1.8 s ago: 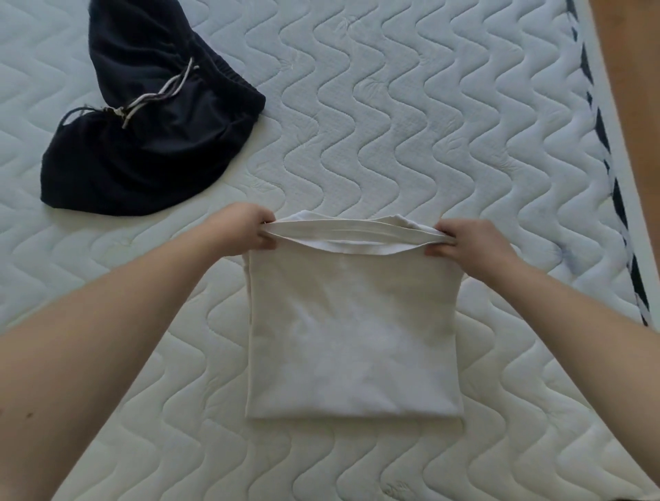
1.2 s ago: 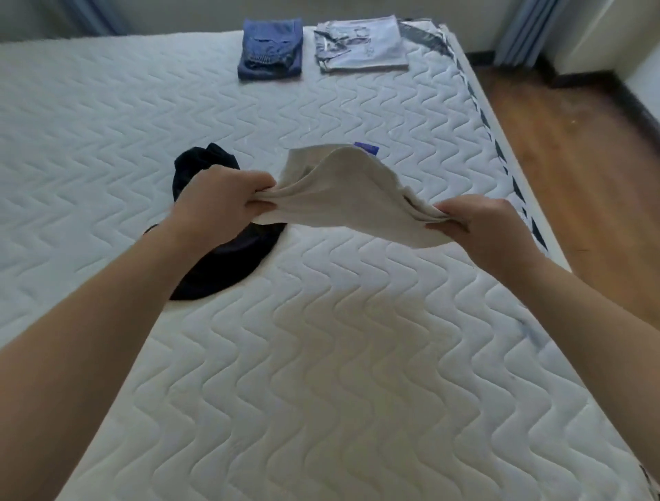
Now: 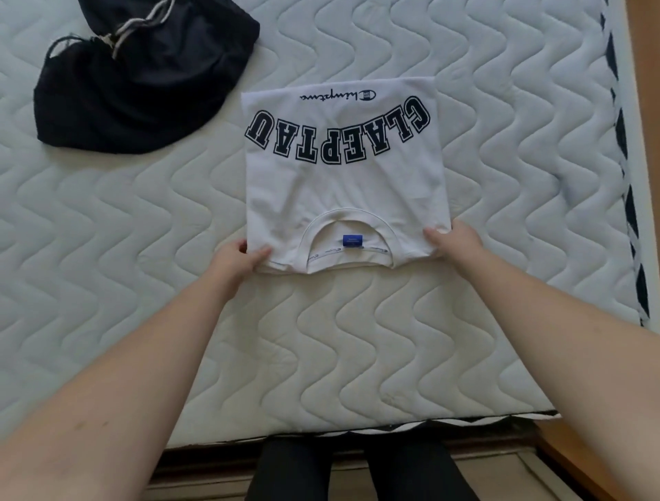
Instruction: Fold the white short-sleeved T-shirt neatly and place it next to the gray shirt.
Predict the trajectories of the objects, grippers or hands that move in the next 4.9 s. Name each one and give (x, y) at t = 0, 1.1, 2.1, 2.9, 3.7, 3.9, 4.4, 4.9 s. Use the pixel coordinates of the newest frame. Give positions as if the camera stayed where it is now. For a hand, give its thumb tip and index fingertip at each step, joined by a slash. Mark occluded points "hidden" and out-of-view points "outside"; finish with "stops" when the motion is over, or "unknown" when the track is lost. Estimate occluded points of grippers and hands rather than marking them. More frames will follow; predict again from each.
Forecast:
white printed T-shirt: (345, 174) (347, 188) (321, 235) (289, 235) (287, 243) (286, 244) (270, 244) (232, 238)
left hand: (268, 249)/(264, 247) (269, 267)/(266, 262) (220, 238)/(215, 223) (227, 275)/(233, 273) (272, 338)/(257, 325) (281, 349)/(266, 335) (233, 329)/(222, 317) (173, 286)/(183, 276)
right hand: (424, 228)/(437, 230) (439, 259)/(435, 273) (335, 354)/(333, 361) (267, 307)/(264, 322) (208, 186)/(199, 164) (207, 197)/(213, 176) (215, 188)/(220, 177) (233, 163)/(243, 164)

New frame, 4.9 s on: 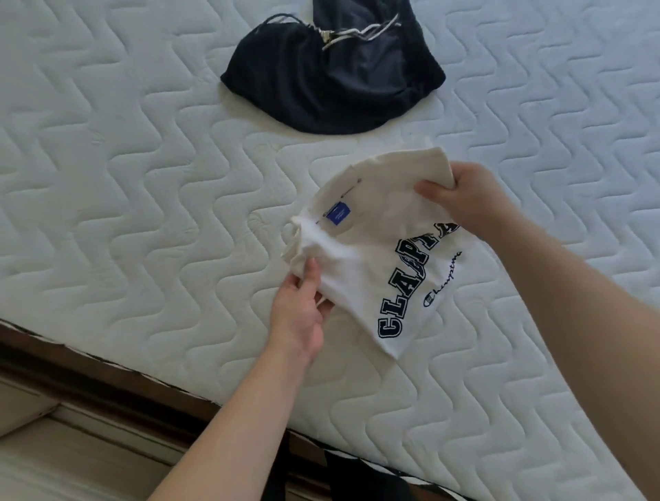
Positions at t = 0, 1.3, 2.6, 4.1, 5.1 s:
white printed T-shirt: (382, 243) outside outside outside outside
left hand: (314, 259)/(323, 254) outside outside outside outside

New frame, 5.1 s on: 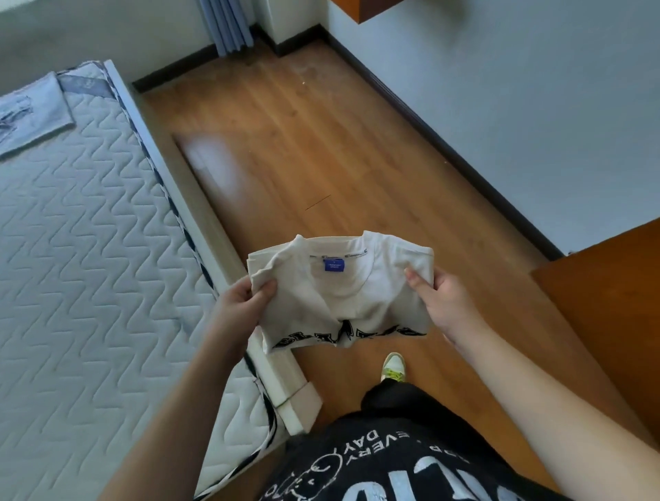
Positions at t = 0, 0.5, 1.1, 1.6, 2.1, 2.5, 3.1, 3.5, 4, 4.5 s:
white printed T-shirt: (342, 296) (375, 215) (291, 110) (263, 51) (225, 5) outside outside outside outside (5, 12)
left hand: (277, 281)/(282, 283) (302, 206)/(307, 211) (223, 101)/(231, 103) (203, 46)/(210, 46) (172, 3)/(178, 4) outside outside outside (2, 18)/outside outside
right hand: (405, 267)/(398, 271) (438, 174)/(428, 176) (344, 70)/(338, 69) (299, 6)/(293, 4) outside outside outside outside outside outside

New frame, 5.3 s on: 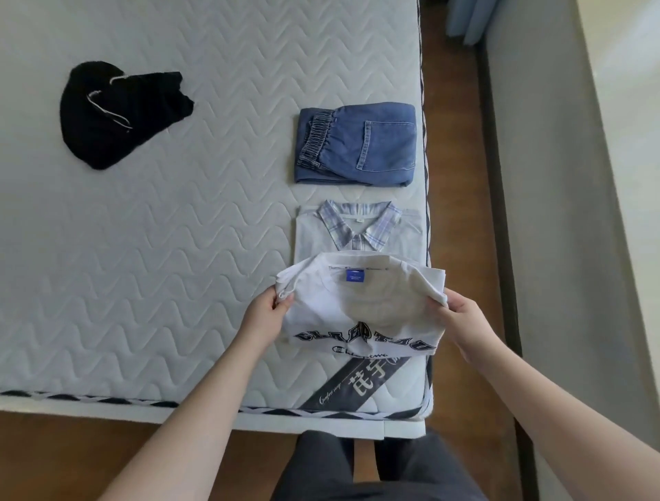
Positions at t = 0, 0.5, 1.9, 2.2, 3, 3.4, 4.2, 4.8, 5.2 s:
white printed T-shirt: (361, 308) (360, 280) (359, 266) stops
left hand: (292, 294)/(295, 291) (295, 234)/(301, 230) (292, 311)/(280, 299) (331, 294)/(326, 275) (334, 236)/(316, 217) (335, 234)/(320, 212) (336, 236)/(325, 213) (336, 230)/(324, 209) (342, 304)/(337, 283)
right hand: (430, 305)/(421, 307) (416, 235)/(414, 242) (417, 311)/(425, 314) (389, 303)/(395, 282) (377, 246)/(397, 224) (377, 230)/(401, 210) (376, 229)/(392, 208) (378, 226)/(394, 206) (369, 306)/(377, 285)

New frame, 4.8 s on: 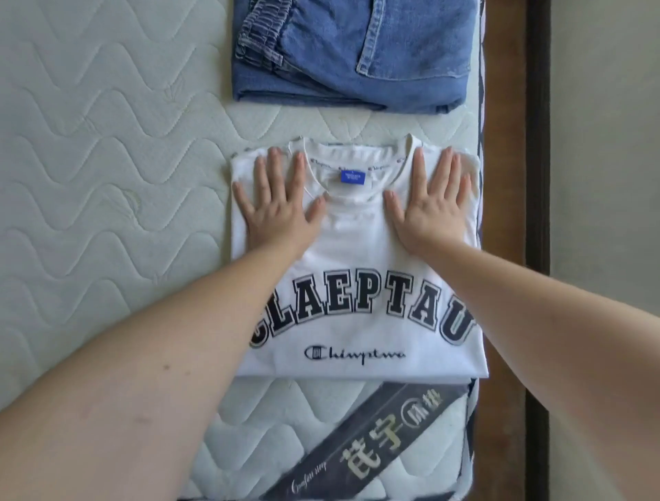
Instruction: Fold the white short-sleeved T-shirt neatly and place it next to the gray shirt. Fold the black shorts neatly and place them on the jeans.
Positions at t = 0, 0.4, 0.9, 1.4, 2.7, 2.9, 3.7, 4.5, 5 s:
left hand: (317, 195)/(293, 153) (329, 330)/(320, 291) (266, 410)/(243, 363) outside unknown
right hand: (393, 189)/(424, 150) (377, 334)/(390, 294) (413, 413)/(444, 361) outside unknown

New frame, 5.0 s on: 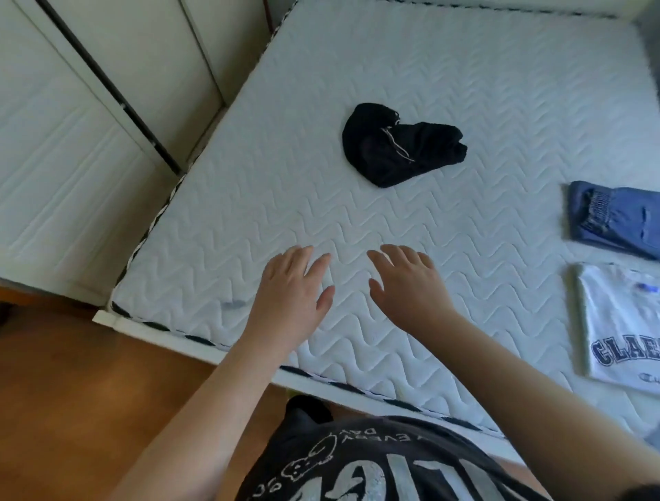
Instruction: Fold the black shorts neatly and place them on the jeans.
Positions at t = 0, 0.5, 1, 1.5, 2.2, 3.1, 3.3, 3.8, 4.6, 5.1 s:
black drawstring shorts: (397, 145) (397, 145) (397, 145) (397, 145) (397, 145) (392, 179) (389, 194) (387, 211) (377, 243) (375, 246)
left hand: (327, 287)/(320, 261) (307, 225)/(312, 197) (341, 210)/(351, 179) (354, 228)/(355, 197) (361, 239)/(356, 207) (366, 236)/(368, 225) (380, 255)/(370, 243) (354, 274)/(364, 265) (309, 292)/(318, 279) (302, 255)/(313, 243)
right hand: (378, 288)/(379, 260) (351, 226)/(363, 197) (367, 206)/(377, 181) (374, 207)/(380, 189) (372, 195)/(377, 180) (377, 248)/(369, 238) (373, 277)/(361, 265) (396, 291)/(394, 276) (419, 302)/(417, 285) (439, 301)/(426, 280)

